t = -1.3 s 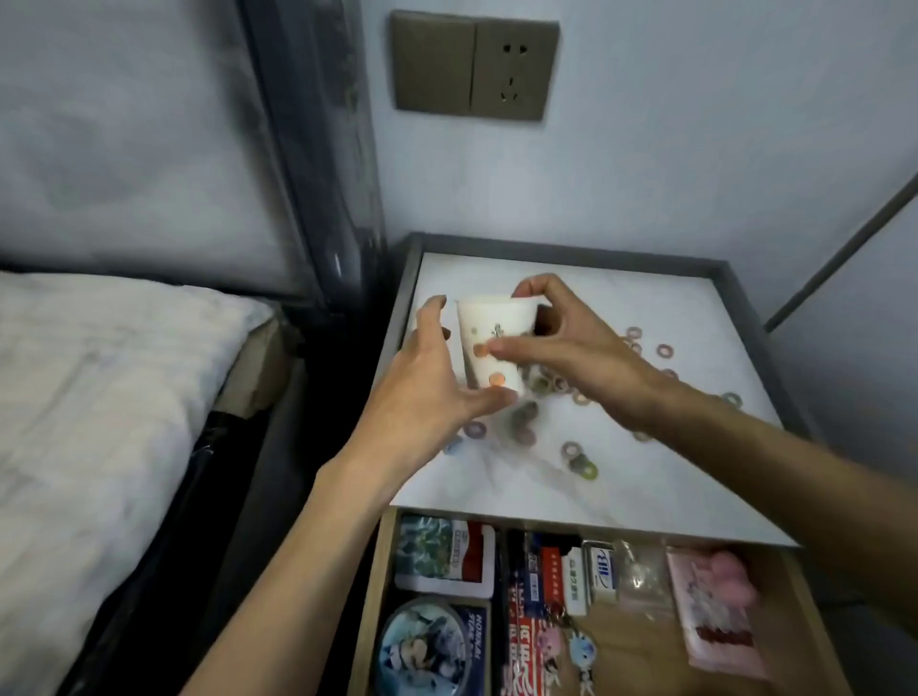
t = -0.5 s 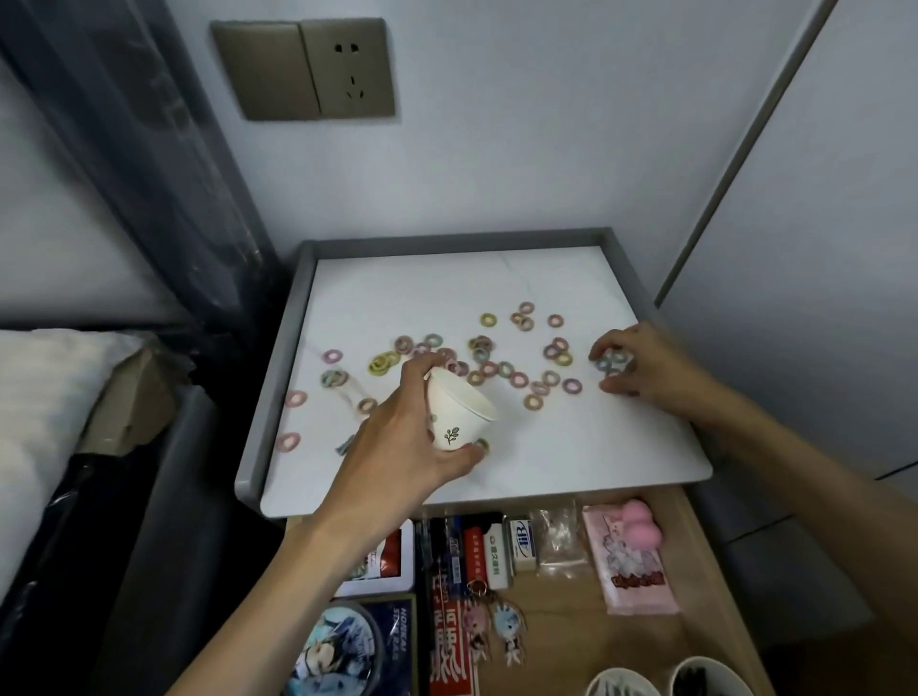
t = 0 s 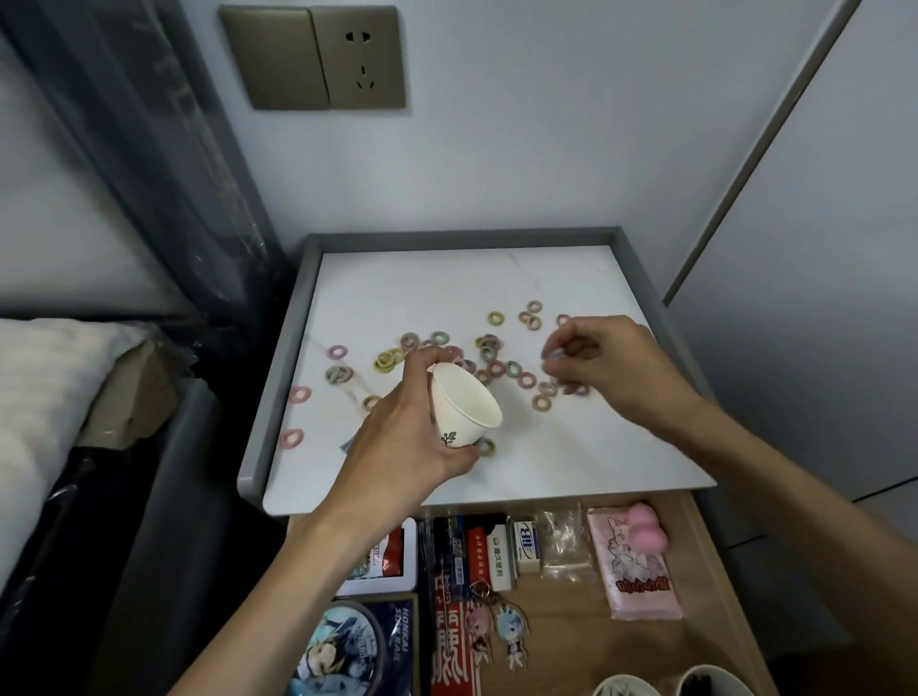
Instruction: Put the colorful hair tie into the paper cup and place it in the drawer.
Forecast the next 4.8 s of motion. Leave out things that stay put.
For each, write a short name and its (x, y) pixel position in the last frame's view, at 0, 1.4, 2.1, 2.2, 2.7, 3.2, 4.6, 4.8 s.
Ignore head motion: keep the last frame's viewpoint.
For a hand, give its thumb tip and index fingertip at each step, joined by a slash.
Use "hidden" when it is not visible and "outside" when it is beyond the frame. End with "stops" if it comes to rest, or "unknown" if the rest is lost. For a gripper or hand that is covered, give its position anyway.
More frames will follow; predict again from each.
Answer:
white paper cup: (462, 406) (454, 405) (446, 403) (446, 405) (459, 409) (422, 381) (397, 363) (396, 365)
bunch of pink hair ties: (551, 386) (541, 389) (521, 399) (521, 399) (465, 390) hidden hidden hidden
bunch of pink and peach hair ties: (535, 316) (535, 316) (535, 316) (535, 316) (535, 316) (515, 318) hidden hidden
left hand: (485, 452)/(457, 356) (492, 447)/(449, 355) (481, 446)/(437, 353) (482, 449)/(438, 355) (494, 449)/(449, 350) (466, 425)/(414, 335) (442, 398)/(383, 314) (437, 404)/(382, 317)
right hand: (549, 369)/(549, 363) (540, 396)/(537, 394) (522, 401)/(516, 395) (518, 403)/(520, 399) (481, 385)/(456, 375) (509, 319)/(497, 320) (474, 354)/(485, 343) (481, 365)/(482, 363)

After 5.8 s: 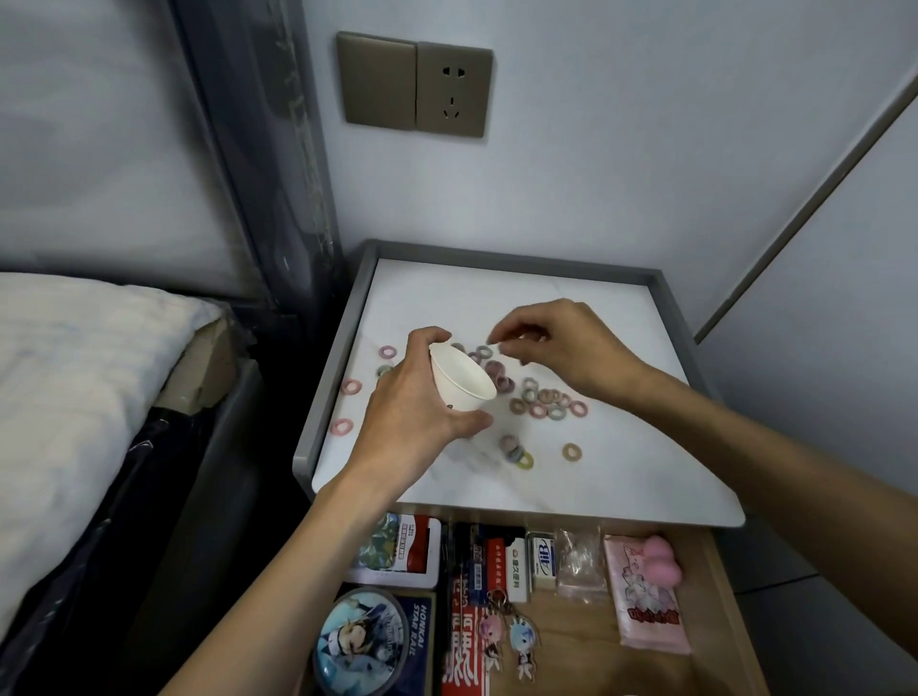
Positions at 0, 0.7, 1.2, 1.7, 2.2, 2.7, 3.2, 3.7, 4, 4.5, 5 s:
white paper cup: (460, 377) (456, 378) (460, 383) (440, 369) (416, 358) (431, 367) (437, 366) (382, 349) (383, 351) (446, 383) (470, 382)
bunch of pastel hair ties: (536, 397) (539, 376) (518, 371) hidden hidden hidden hidden hidden hidden hidden hidden
bunch of pink and yellow hair ties: (499, 376) (499, 376) (499, 376) (499, 376) (494, 382) (497, 352) hidden hidden hidden hidden hidden
bunch of gray and yellow hair ties: hidden (479, 353) (479, 353) (479, 353) (479, 353) (479, 353) (479, 353) (473, 349) (474, 367) (452, 374) hidden
left hand: (495, 415)/(451, 331) (488, 415)/(447, 330) (490, 424)/(451, 340) (478, 406)/(423, 322) (454, 395)/(400, 308) (472, 404)/(418, 319) (475, 404)/(423, 323) (422, 380)/(364, 303) (422, 385)/(365, 306) (490, 415)/(442, 330) (503, 426)/(458, 338)
right hand: (501, 354)/(491, 346) (543, 376)/(533, 372) (519, 369)/(519, 361) (488, 326)/(477, 324) (493, 390)/(491, 386) (494, 347)/(496, 344) (490, 316)/(472, 317) (460, 363)/(467, 353) (476, 370)/(474, 371) (461, 369)/(435, 370) (585, 383)/(583, 363)

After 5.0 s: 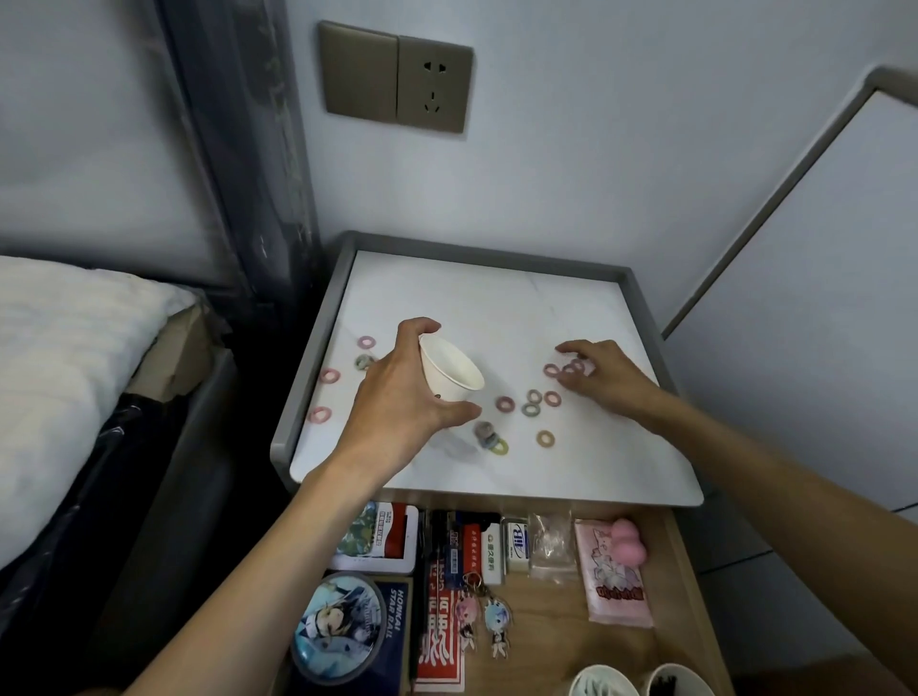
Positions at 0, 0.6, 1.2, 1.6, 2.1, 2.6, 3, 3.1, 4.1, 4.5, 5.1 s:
white paper cup: (449, 369) (453, 370) (444, 372) (443, 366) (442, 367) (436, 363) (440, 366) (445, 367) (377, 353) (400, 364) (358, 350)
bunch of pink and yellow hair ties: (572, 369) (540, 376) (485, 340) hidden hidden hidden hidden hidden hidden hidden hidden
bunch of pink and gray hair ties: (534, 402) (534, 402) (534, 402) (534, 402) (517, 403) (498, 395) (462, 333) (440, 348) hidden hidden hidden
bunch of gray, pink and yellow hair ties: (491, 438) (491, 438) (491, 438) (491, 438) (491, 438) (491, 438) (491, 438) (491, 438) (485, 426) (417, 352) hidden
left hand: (481, 411)/(438, 326) (484, 412)/(444, 326) (476, 412)/(436, 326) (479, 408)/(431, 322) (475, 411)/(430, 323) (470, 401)/(422, 320) (475, 407)/(432, 320) (476, 408)/(437, 322) (417, 397)/(364, 307) (441, 402)/(392, 316) (398, 391)/(340, 308)
right hand: (559, 373)/(558, 355) (558, 388)/(539, 376) (486, 348)/(481, 343) (504, 324)/(493, 325) (524, 400)/(522, 403) (497, 400)/(493, 397) (466, 337)/(467, 334) (448, 357)/(435, 350) (482, 438)/(475, 436) (420, 365)/(406, 351) (442, 428)/(432, 410)

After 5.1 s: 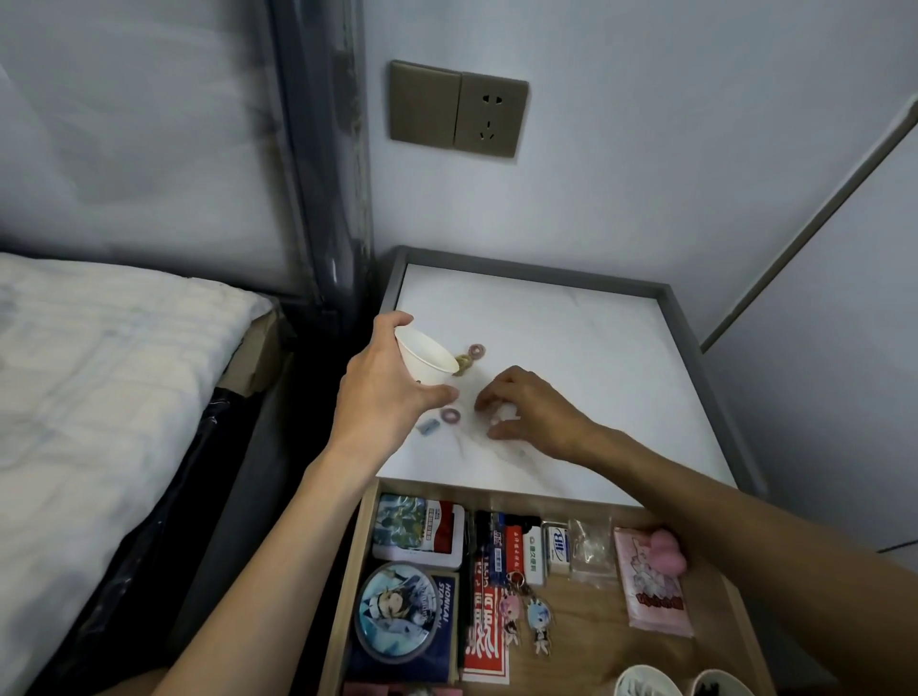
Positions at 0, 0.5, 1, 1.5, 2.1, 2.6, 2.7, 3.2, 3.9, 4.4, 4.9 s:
white paper cup: (425, 356) (426, 367) (406, 352) (385, 339) (401, 346) (336, 315) (335, 314) (355, 325) (363, 328) (336, 319) (347, 321)
bunch of dusty pink hair ties: (495, 413) (481, 363) hidden hidden hidden hidden hidden hidden hidden hidden hidden
bunch of yellow and mauve hair ties: (468, 359) (468, 359) (468, 359) (461, 365) (401, 332) hidden hidden hidden hidden hidden hidden
bunch of gray-green and purple hair ties: (419, 363) (419, 363) (419, 363) (419, 363) (419, 363) (419, 363) (417, 357) (423, 374) (379, 299) hidden hidden
left hand: (460, 394)/(409, 317) (458, 406)/(412, 325) (440, 389)/(394, 312) (418, 372)/(371, 302) (443, 377)/(399, 303) (380, 348)/(321, 276) (378, 349)/(319, 275) (395, 364)/(342, 287) (401, 366)/(353, 297) (381, 345)/(325, 283) (388, 347)/(333, 283)
right hand: (491, 432)/(482, 415) (490, 378)/(480, 373) (469, 329)/(458, 327) (460, 379)/(457, 376) (413, 353)/(389, 338) (421, 357)/(424, 339) (409, 366)/(416, 344) (436, 372)/(424, 375) (399, 295)/(381, 286) (372, 419)/(379, 390) (427, 419)/(417, 408)

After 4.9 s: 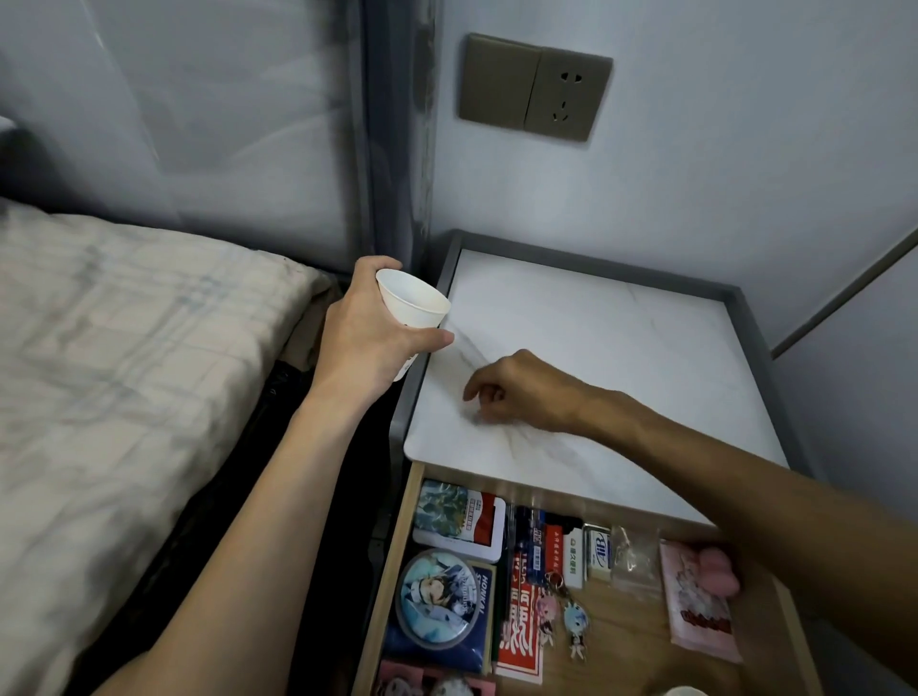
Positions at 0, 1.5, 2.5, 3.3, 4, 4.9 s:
white paper cup: (412, 304) (447, 315) (641, 451) outside outside hidden
wooden nightstand drawer: (582, 608) (582, 608) (582, 608) (582, 608) (587, 624) (580, 522)
left hand: (451, 333)/(400, 265) (480, 358)/(439, 291) (649, 481)/(607, 403) (575, 658)/(587, 633) (563, 590)/(565, 571) (539, 494)/(552, 496)
right hand: (479, 410)/(469, 397) (507, 398)/(499, 398) (632, 396)/(632, 423) (707, 596)/(690, 593) outside (647, 528)/(656, 526)

